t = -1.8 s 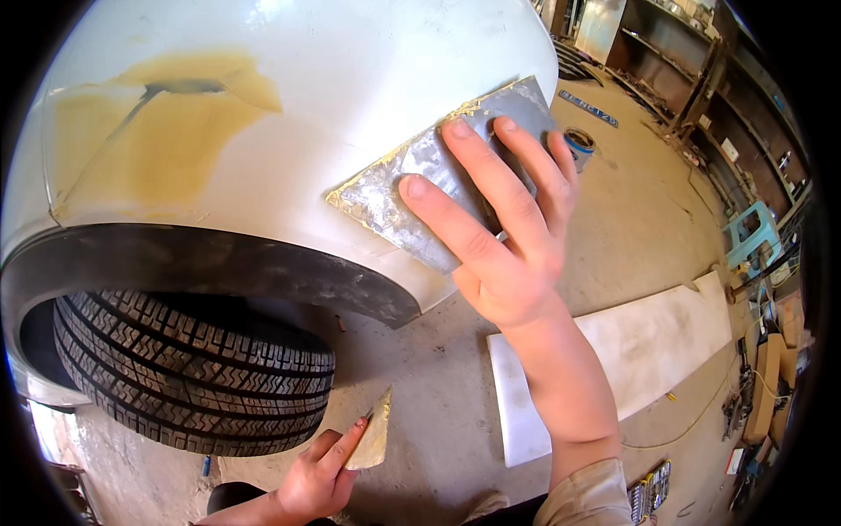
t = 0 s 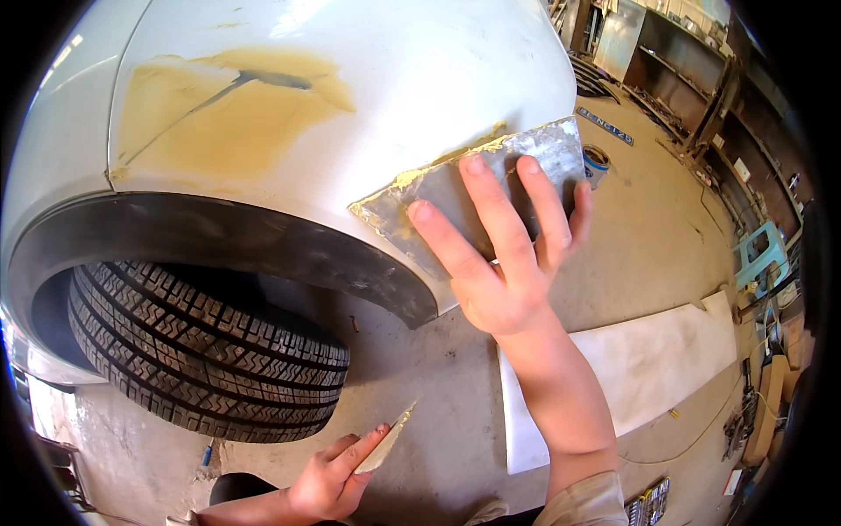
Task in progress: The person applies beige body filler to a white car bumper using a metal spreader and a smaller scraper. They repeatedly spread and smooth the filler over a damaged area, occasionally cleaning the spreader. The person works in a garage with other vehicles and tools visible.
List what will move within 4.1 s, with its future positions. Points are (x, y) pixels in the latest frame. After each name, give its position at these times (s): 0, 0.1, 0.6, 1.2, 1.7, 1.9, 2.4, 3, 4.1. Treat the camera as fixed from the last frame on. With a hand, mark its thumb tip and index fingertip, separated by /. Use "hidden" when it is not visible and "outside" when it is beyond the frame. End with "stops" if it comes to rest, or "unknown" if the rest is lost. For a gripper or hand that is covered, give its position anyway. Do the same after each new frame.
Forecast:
rectangular metal spreader: (476, 195) (475, 199) (492, 244) (504, 290) (459, 430) (451, 421) (577, 269) (505, 183) (440, 293)
triangular filler-coated scraper: (382, 444) (383, 443) (373, 446) (379, 444) (388, 424) (380, 425) (372, 441) (338, 438) (350, 444)
left hand: (369, 462)/(376, 428) (368, 461)/(377, 427) (362, 464)/(370, 427) (367, 470)/(376, 435) (367, 443)/(363, 471) (358, 445)/(357, 466) (353, 464)/(378, 458) (324, 459)/(349, 447) (332, 460)/(361, 462)
right hand: (441, 226)/(422, 207) (437, 226)/(421, 206) (459, 262)/(447, 250) (492, 309)/(479, 301) (460, 428)/(446, 417) (465, 426)/(439, 418) (558, 283)/(566, 249) (514, 215)/(509, 163) (449, 319)/(424, 288)

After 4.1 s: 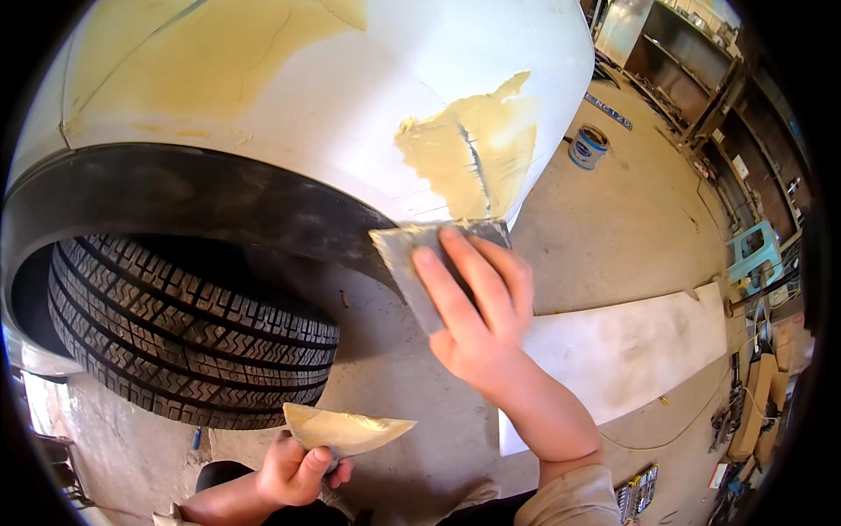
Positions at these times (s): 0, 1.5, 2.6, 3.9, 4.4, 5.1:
rectangular metal spreader: (444, 266) (487, 218) (429, 411) (440, 267) (426, 421) (475, 144)
triangular filler-coated scraper: (342, 431) (311, 422) (334, 427) (326, 426) (330, 425) (365, 431)
left hand: (323, 450)/(354, 449) (297, 439)/(330, 430) (326, 445)/(351, 433) (316, 446)/(345, 432) (326, 445)/(351, 442) (340, 454)/(371, 450)
right hand: (452, 295)/(427, 259) (486, 240)/(495, 194) (462, 421)/(422, 417) (448, 288)/(439, 249) (456, 428)/(419, 421) (493, 183)/(436, 146)

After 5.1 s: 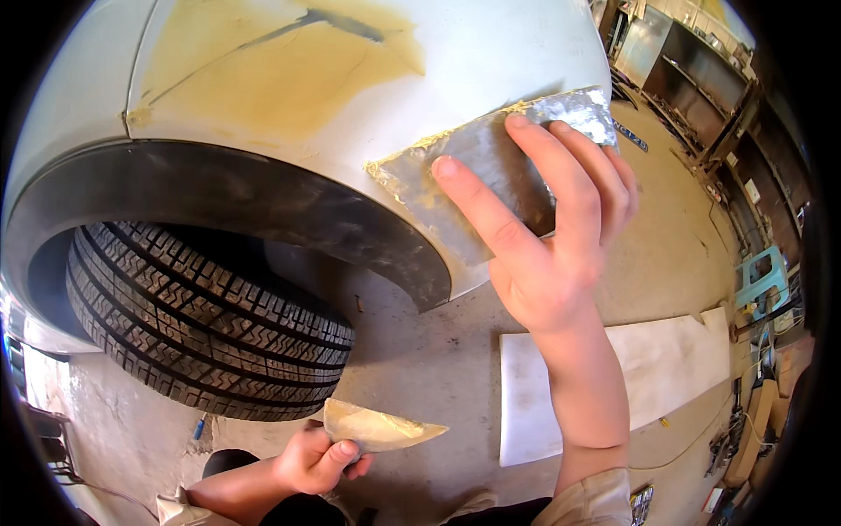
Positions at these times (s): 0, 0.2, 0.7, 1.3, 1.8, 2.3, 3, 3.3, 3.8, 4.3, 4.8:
rectangular metal spreader: (497, 171) (494, 197) (499, 228) (509, 241) (530, 272) (451, 427) (485, 344) (557, 197) (524, 186) (514, 230) (509, 319)
triangular filler-coated scraper: (376, 427) (370, 425) (365, 427) (372, 435) (376, 435) (362, 423) (328, 379) (345, 388) (341, 388) (338, 398) (360, 412)
left hand: (351, 447)/(380, 446) (346, 446)/(374, 439) (343, 442)/(365, 449) (351, 450)/(373, 452) (357, 453)/(380, 456) (341, 435)/(361, 436) (333, 423)/(350, 430) (342, 428)/(361, 421) (341, 421)/(351, 432) (340, 428)/(356, 425) (350, 433)/(370, 429)
right hand: (510, 205)/(464, 171) (496, 226)/(454, 192) (485, 245)/(451, 235) (473, 259)/(463, 255) (514, 288)/(504, 282) (473, 431)/(441, 420) (481, 354)/(484, 334) (557, 229)/(543, 192) (522, 199)/(514, 173) (513, 245)/(501, 225) (500, 334)/(497, 306)

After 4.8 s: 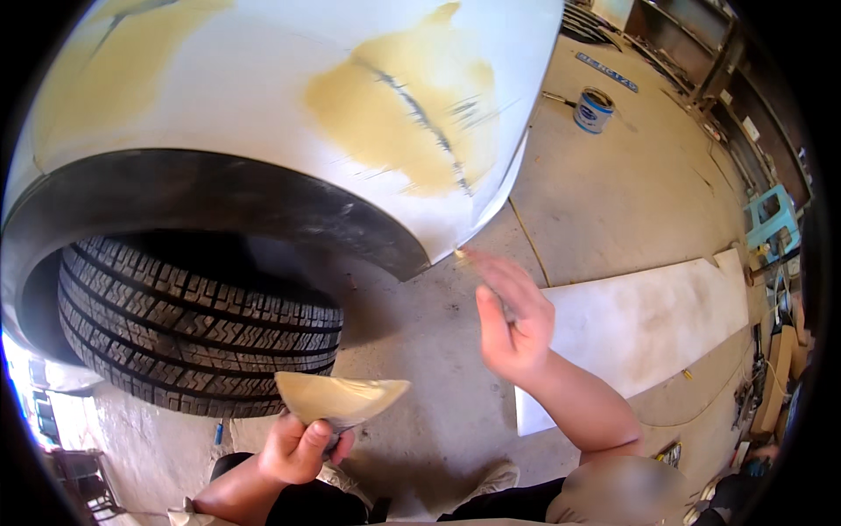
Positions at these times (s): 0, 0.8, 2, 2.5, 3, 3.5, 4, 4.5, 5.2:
rectangular metal spreader: (493, 279) (436, 351) (405, 374) (369, 365) (470, 293) (439, 201) (460, 203) (423, 179) (467, 181)
triangular filler-coated scraper: (338, 398) (290, 376) (329, 393) (323, 400) (275, 367) (301, 387) (304, 390) (314, 392) (314, 397)
left hand: (326, 423)/(353, 415) (286, 401)/(312, 401) (312, 417)/(340, 413) (350, 419)/(355, 409) (292, 418)/(313, 437) (306, 435)/(328, 446) (305, 436)/(328, 440) (318, 433)/(336, 444) (321, 437)/(336, 444)
right hand: (485, 297)/(475, 264) (479, 356)/(427, 346) (437, 395)/(391, 373) (394, 391)/(358, 366) (474, 327)/(470, 287) (419, 214)/(387, 207) (435, 220)/(407, 220) (421, 203)/(379, 176) (430, 211)/(412, 205)

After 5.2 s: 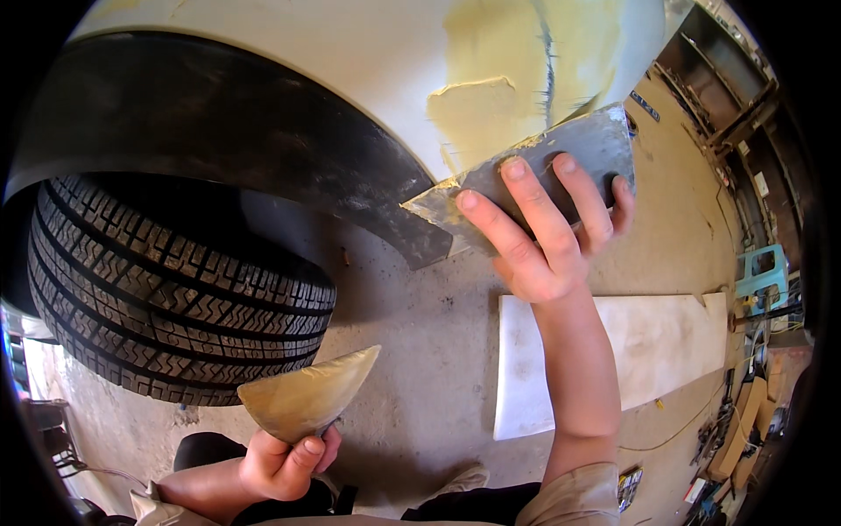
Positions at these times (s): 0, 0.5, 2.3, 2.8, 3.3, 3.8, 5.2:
rectangular metal spreader: (532, 181) (554, 197) (491, 200) (508, 213) (471, 448) (450, 346) (425, 433)
triangular filler-coated scraper: (307, 394) (300, 395) (335, 414) (347, 422) (373, 423) (298, 403) (385, 447)
left hand: (314, 443)/(327, 448) (311, 453)/(329, 450) (315, 442)/(343, 435) (326, 453)/(354, 438) (344, 455)/(341, 475) (281, 452)/(320, 422) (333, 468)/(353, 486)
right hand: (481, 205)/(467, 195) (513, 214)/(506, 214) (478, 219)/(441, 190) (484, 234)/(464, 217) (480, 433)/(461, 422) (516, 364)/(479, 337) (392, 412)/(370, 454)

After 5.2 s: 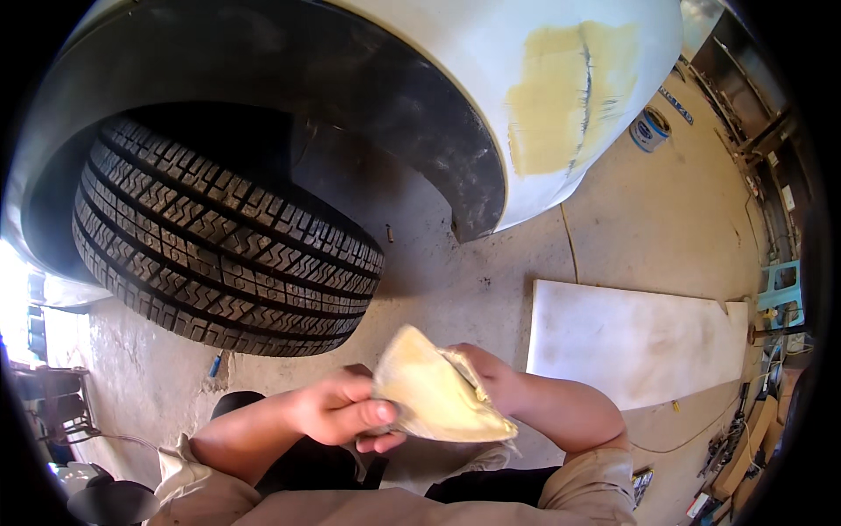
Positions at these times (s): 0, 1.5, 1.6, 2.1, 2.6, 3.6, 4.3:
rectangular metal spreader: (470, 381) (529, 302) (575, 243) (547, 178) (572, 172) (552, 163) (579, 152)
triangular filler-coated scraper: (434, 392) (385, 352) (404, 366) (415, 392) (420, 391) stops
left hand: (385, 408)/(397, 433) (336, 375)/(395, 380) (358, 388)/(404, 393) (371, 414)/(411, 418) (378, 412)/(413, 416) (391, 411)/(380, 438) (385, 411)/(407, 432)
right hand: (445, 356)/(415, 403) (534, 298)/(514, 298) (568, 264)/(563, 250) (558, 200)/(569, 191) (574, 193)/(590, 182) (554, 182)/(583, 162) (576, 171)/(592, 156)

